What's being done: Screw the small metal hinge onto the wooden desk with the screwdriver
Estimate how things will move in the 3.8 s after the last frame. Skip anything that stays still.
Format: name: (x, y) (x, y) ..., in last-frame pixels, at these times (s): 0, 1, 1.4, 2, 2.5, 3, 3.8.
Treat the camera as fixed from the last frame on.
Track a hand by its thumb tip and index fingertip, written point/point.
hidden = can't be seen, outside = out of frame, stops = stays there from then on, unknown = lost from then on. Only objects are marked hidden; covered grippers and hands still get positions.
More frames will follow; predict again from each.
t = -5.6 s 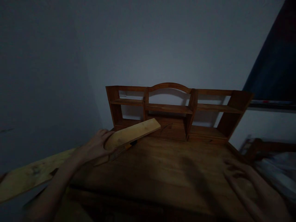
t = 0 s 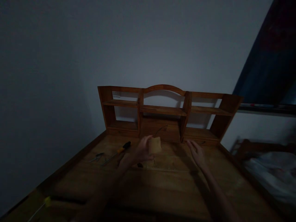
small tan cardboard piece: (155, 146) (181, 192) stops
small metal hinge: (99, 156) (98, 157) (97, 157) (115, 136) (168, 150) (169, 149) (167, 146)
right hand: (188, 144)/(185, 142) (186, 186)/(183, 174) (188, 184)/(183, 176) (192, 168)/(190, 165) (171, 151)/(169, 147) (171, 153)/(170, 150) (172, 157)/(167, 149)

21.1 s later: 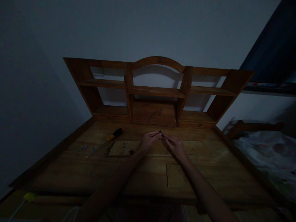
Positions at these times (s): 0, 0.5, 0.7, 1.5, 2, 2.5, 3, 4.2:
small metal hinge: (161, 133) (161, 133) (162, 133) (162, 141) (129, 163) stops
left hand: (161, 135)/(161, 133) (161, 135)/(161, 132) (161, 135)/(161, 132) (163, 141)/(163, 137) (127, 163)/(129, 159) (125, 161)/(128, 158) stops
right hand: (166, 140)/(163, 135) (167, 141)/(163, 134) (168, 138)/(165, 134) (166, 144)/(166, 144) (173, 164)/(169, 159) (147, 135)/(145, 133) unknown

